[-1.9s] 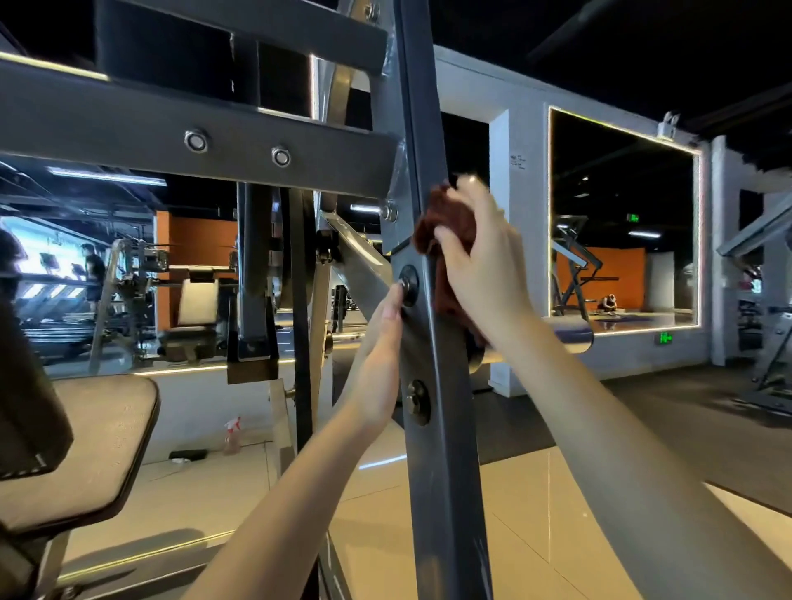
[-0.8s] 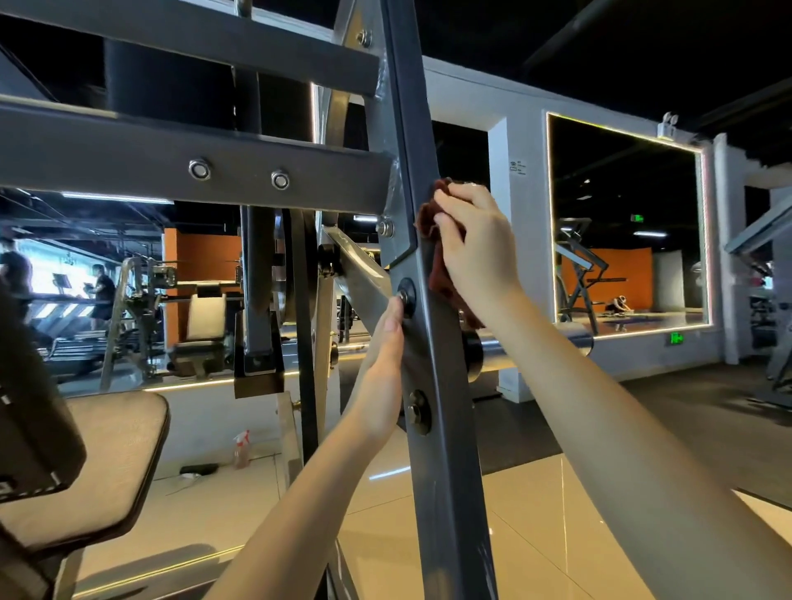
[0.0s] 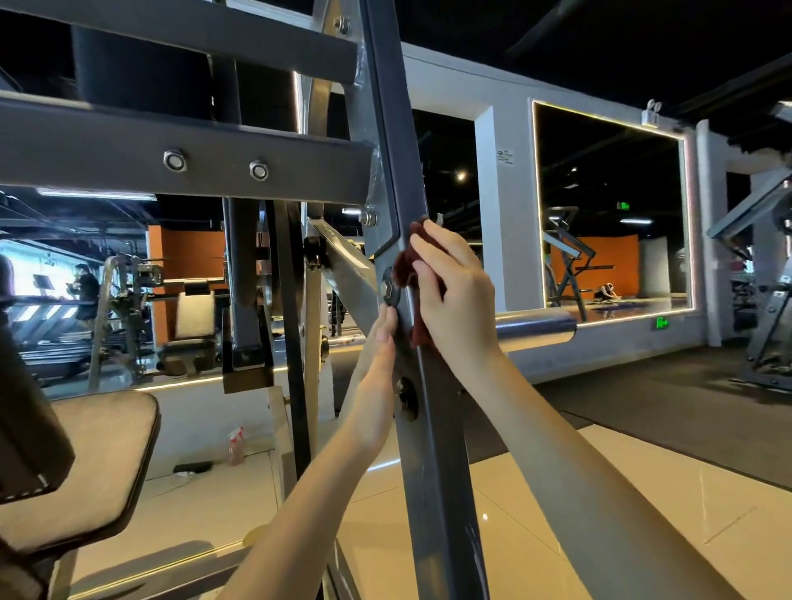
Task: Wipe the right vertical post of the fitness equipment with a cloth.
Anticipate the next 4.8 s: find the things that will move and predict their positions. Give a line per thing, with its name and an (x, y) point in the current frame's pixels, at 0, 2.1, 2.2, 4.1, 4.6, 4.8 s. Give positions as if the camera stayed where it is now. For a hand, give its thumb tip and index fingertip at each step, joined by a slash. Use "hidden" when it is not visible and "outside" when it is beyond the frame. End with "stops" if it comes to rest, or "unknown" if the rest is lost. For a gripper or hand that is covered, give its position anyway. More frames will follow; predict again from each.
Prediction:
dark red cloth: (416, 282) hidden (466, 568) (465, 572) (462, 588) outside

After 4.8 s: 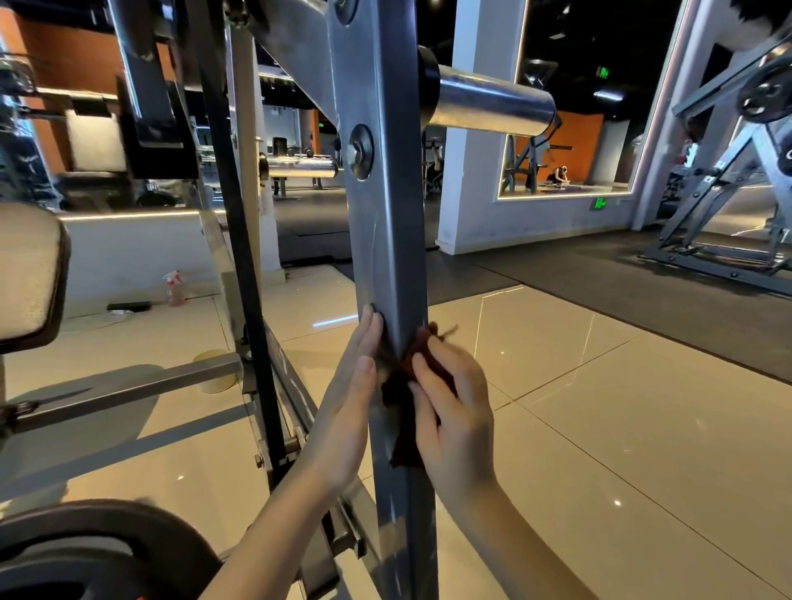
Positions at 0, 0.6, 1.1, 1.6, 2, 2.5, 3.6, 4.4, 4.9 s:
dark red cloth: (405, 393) (406, 313) (409, 325) (408, 332) (408, 344) (404, 362) (420, 390) (411, 349) (400, 281)
left hand: (370, 358)/(375, 310) (363, 354)/(379, 308) (360, 360)/(378, 313) (364, 361)/(378, 314) (371, 379)/(378, 331) (377, 373)/(381, 339) (379, 413)/(383, 379) (373, 404)/(379, 371) unknown
right hand: (416, 376)/(417, 348) (420, 301)/(420, 279) (429, 291)/(449, 282) (420, 309)/(421, 285) (421, 321)/(421, 299) (421, 342)/(423, 317) (429, 379)/(428, 359) (421, 334)/(421, 314) (415, 272)/(411, 247)

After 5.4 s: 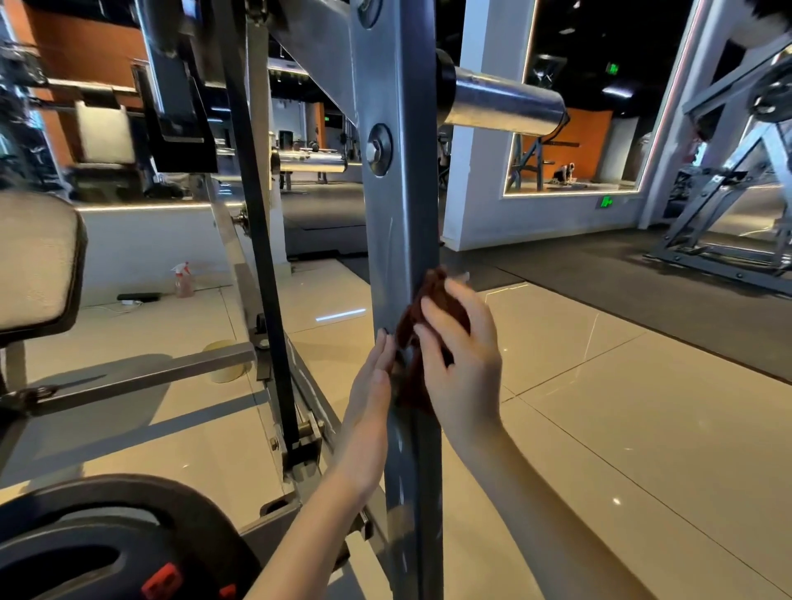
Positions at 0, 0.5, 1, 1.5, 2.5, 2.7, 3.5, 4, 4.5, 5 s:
dark red cloth: (416, 336) (420, 402) (417, 426) (419, 440) (420, 470) (418, 521) (420, 521) (423, 571) (425, 572) (420, 539)
left hand: (398, 369)/(409, 336) (383, 374)/(392, 333) (382, 379)/(391, 344) (392, 409)/(398, 381) (400, 437)/(397, 400) (398, 442)/(396, 407) (414, 477)/(404, 423) (414, 489)/(402, 435) (406, 504)/(396, 454) (407, 497)/(398, 452)
right hand: (427, 323)/(430, 297) (425, 378)/(438, 351) (424, 406)/(435, 382) (428, 425)/(436, 394) (431, 463)/(440, 439) (423, 513)/(435, 489) (433, 508)/(436, 487) (437, 558)/(439, 536) (433, 557)/(438, 541) (428, 541)/(434, 520)

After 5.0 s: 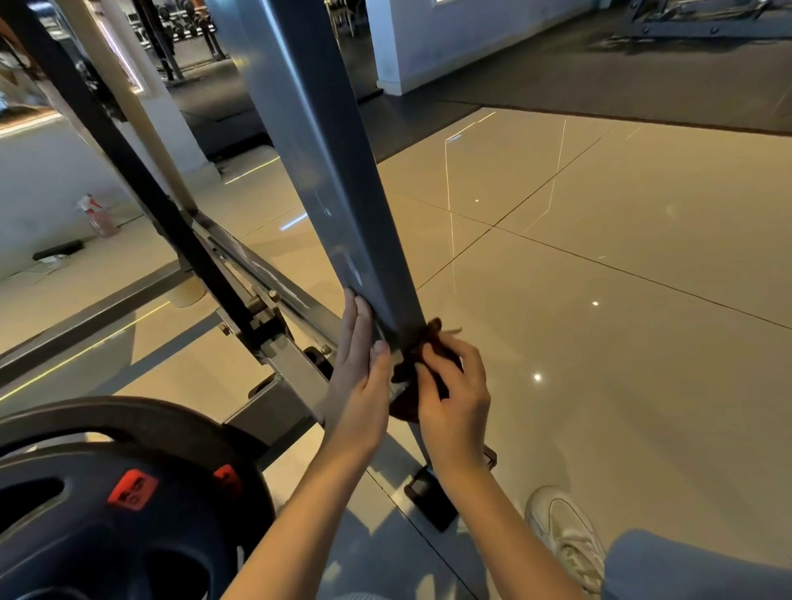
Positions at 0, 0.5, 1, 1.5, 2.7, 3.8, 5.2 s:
dark red cloth: (413, 371) (423, 413) (439, 437) (422, 393) (387, 307) (290, 92) outside
left hand: (383, 334)/(360, 292) (382, 342)/(362, 296) (381, 343)/(362, 295) (383, 340)/(362, 289) (308, 218)/(307, 188) (243, 114)/(258, 76) outside
right hand: (423, 370)/(423, 350) (429, 408)/(431, 394) (441, 437)/(445, 429) (424, 389)/(429, 377) (389, 313)/(397, 267) (309, 62)/outside outside

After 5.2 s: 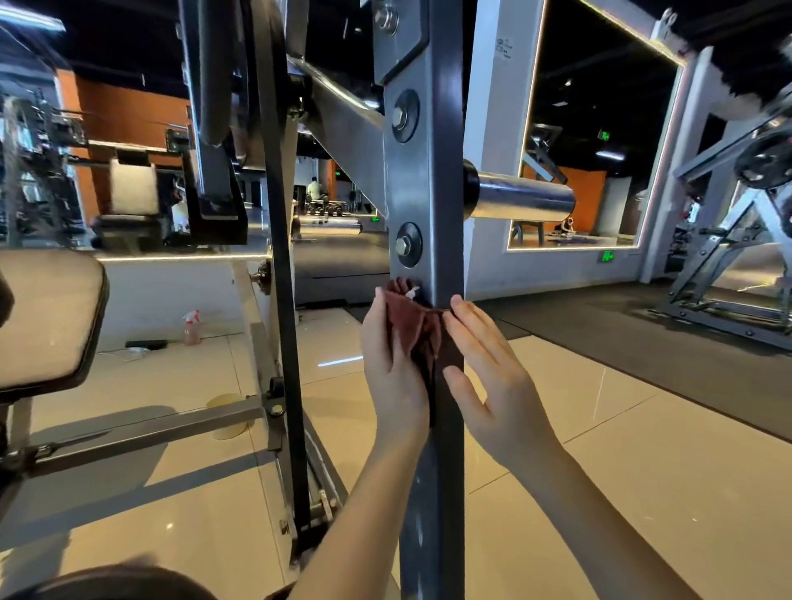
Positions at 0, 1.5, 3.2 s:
dark red cloth: (412, 332) (419, 315) hidden
left hand: (400, 320)/(383, 287) (418, 307)/(401, 267) unknown
right hand: (449, 358)/(448, 307) (459, 351)/(453, 311) (450, 402)/(446, 356)

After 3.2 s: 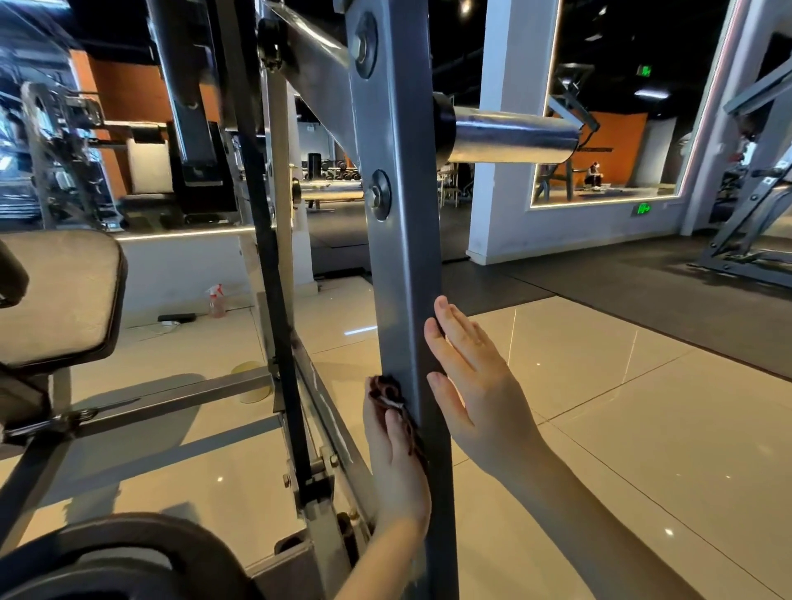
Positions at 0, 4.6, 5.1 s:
right hand: (431, 362)/(427, 316) (432, 476)/(418, 422) (430, 475)/(418, 421)

